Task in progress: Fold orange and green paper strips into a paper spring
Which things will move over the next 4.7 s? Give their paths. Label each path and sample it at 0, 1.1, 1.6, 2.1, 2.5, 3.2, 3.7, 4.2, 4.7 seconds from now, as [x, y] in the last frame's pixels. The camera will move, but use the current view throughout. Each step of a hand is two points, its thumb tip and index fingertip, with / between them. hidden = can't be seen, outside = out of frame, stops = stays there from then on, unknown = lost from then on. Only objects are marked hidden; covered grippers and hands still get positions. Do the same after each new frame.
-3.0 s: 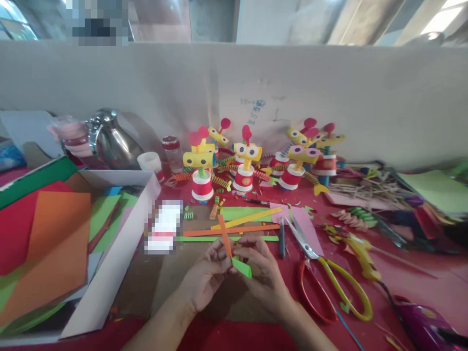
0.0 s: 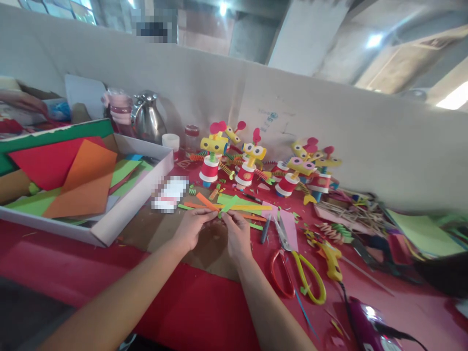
orange and green folded paper strips: [221, 212] [221, 214] [218, 214] [224, 213] [226, 210] [231, 212] stops
left hand: [221, 212]/[218, 213] [226, 215]/[221, 213] [216, 212]/[214, 210] [221, 212]/[221, 212] [224, 210]/[222, 208] stops
right hand: [224, 213]/[222, 214] [225, 213]/[223, 214] [218, 217]/[221, 207] [229, 215]/[226, 212] [226, 214]/[227, 207] [233, 211]/[231, 209] [231, 212]/[229, 210] stops

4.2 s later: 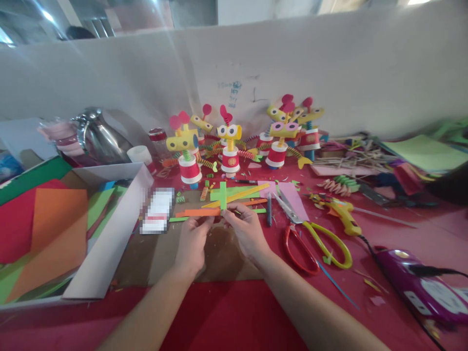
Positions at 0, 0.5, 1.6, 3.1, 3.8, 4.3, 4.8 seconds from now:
orange and green folded paper strips: [222, 213] [221, 214] [218, 211] [214, 215] [213, 214] [216, 211] [220, 212]
right hand: [223, 211]/[222, 211] [220, 214]/[219, 212] [218, 217]/[218, 203] [214, 218]/[216, 218] [214, 217]/[212, 215] [218, 214]/[217, 210] [221, 212]/[219, 210]

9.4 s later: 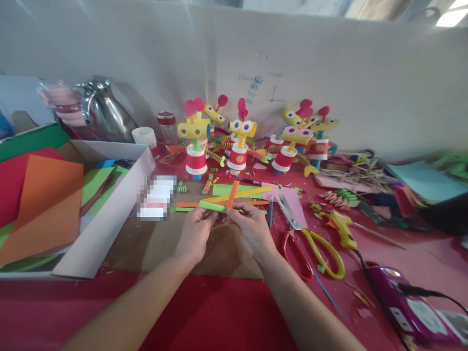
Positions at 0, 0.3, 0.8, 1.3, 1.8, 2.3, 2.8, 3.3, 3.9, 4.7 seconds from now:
left hand: [227, 210]/[225, 206] [228, 210]/[225, 207] [228, 215]/[220, 210] [227, 215]/[220, 211] [226, 211]/[219, 209] [224, 207]/[219, 206] [226, 209]/[220, 204] [221, 208]/[219, 198] [222, 208]/[217, 203] [222, 212]/[222, 202]
right hand: [226, 209]/[228, 207] [226, 210]/[228, 207] [224, 215]/[227, 209] [226, 214]/[227, 211] [223, 213]/[223, 213] [226, 213]/[221, 209] [228, 209]/[224, 209] [224, 211]/[224, 207] [222, 216]/[221, 202] [225, 215]/[221, 218]

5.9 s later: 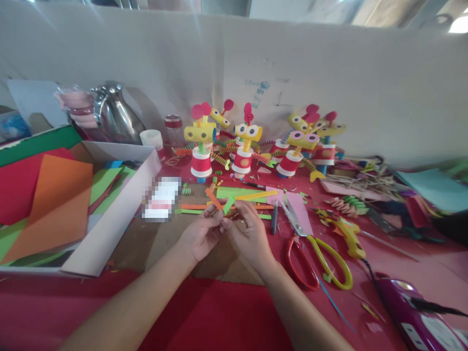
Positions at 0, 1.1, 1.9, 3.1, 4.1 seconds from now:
left hand: [226, 213]/[223, 202] [233, 215]/[231, 207] [227, 215]/[226, 208] [227, 210]/[220, 205] [229, 210]/[224, 207]
right hand: [227, 217]/[225, 209] [234, 213]/[233, 217] [253, 201]/[252, 201] [227, 218]/[225, 209] [230, 213]/[227, 215]

